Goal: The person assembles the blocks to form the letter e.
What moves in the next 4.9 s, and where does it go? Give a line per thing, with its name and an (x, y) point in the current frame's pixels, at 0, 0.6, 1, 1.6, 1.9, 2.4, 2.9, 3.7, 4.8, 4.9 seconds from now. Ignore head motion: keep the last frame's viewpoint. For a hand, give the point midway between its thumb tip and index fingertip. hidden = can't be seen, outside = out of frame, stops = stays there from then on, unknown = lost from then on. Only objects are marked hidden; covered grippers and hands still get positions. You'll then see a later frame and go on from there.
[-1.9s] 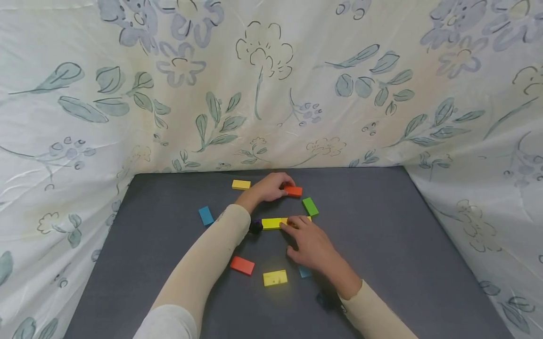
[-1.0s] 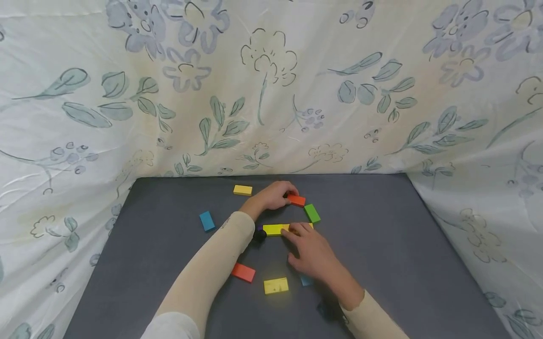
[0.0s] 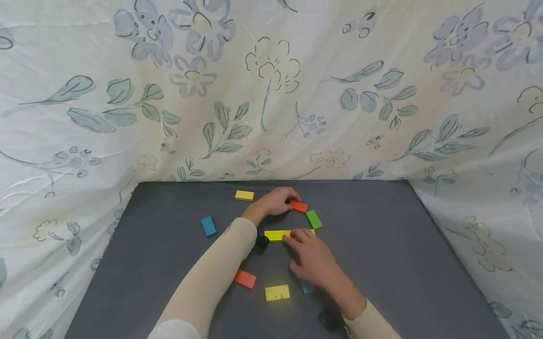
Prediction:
left hand: (299, 205) (298, 201) (292, 187) (278, 191) (278, 199) (278, 205) (279, 204) (284, 202) stops

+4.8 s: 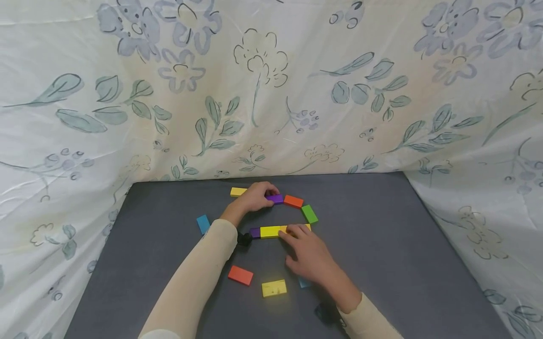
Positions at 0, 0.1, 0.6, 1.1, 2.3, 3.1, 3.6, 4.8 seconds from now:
pale yellow block: (238, 192) (238, 192) (238, 192) hidden (242, 194) (242, 194) (243, 193) (253, 203)
left hand: (278, 199) (278, 199) (278, 198) (272, 191) (245, 190) (244, 194) (246, 193) (256, 203)

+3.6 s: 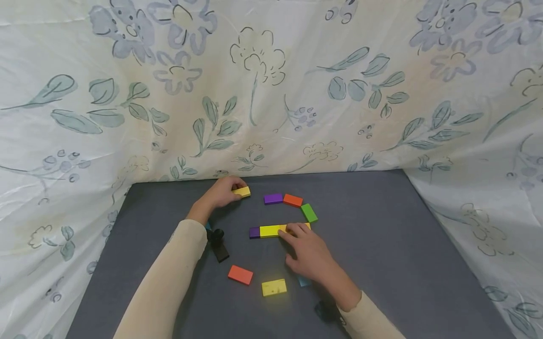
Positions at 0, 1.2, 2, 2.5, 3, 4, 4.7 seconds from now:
pale yellow block: (242, 192) (252, 202) (256, 204) stops
left hand: (245, 193) (254, 202) (261, 206) unknown

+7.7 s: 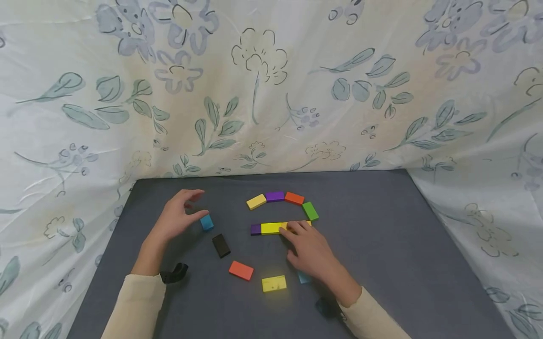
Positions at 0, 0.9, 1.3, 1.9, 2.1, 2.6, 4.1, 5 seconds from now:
blue block: (206, 221) (206, 221) (206, 221) (205, 220) (207, 219) (212, 218) (233, 215) (242, 217)
left hand: (206, 202) (204, 220) (205, 222) (205, 221) (207, 220) (212, 218) (234, 215) (243, 216)

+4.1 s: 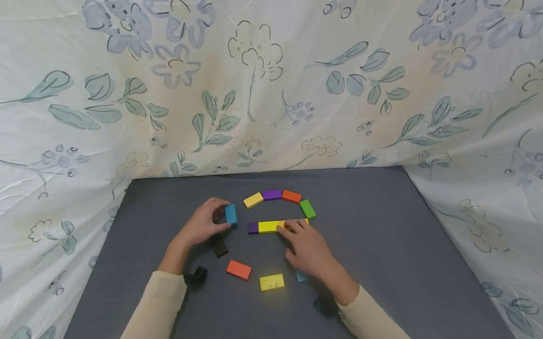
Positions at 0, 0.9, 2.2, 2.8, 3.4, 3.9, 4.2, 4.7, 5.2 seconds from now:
blue block: (231, 215) (240, 216) stops
left hand: (231, 215) (241, 215) (244, 217) (243, 213) (223, 212) (217, 230) (216, 240) (217, 246) (218, 247)

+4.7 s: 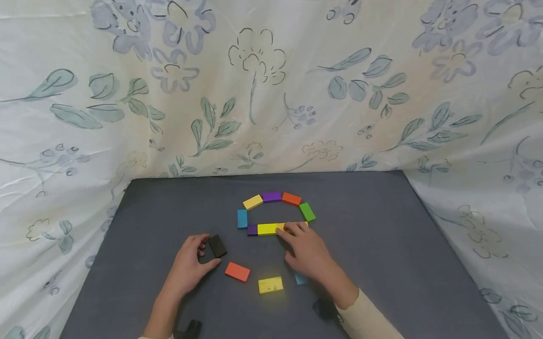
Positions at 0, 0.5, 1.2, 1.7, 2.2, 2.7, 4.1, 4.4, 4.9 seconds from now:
black block: (217, 247) (217, 246) (223, 243) (229, 241) (238, 240) (242, 239) stops
left hand: (215, 249) (216, 250) (222, 245) (228, 242) (237, 241) (241, 240) (242, 237) (241, 232) (227, 225)

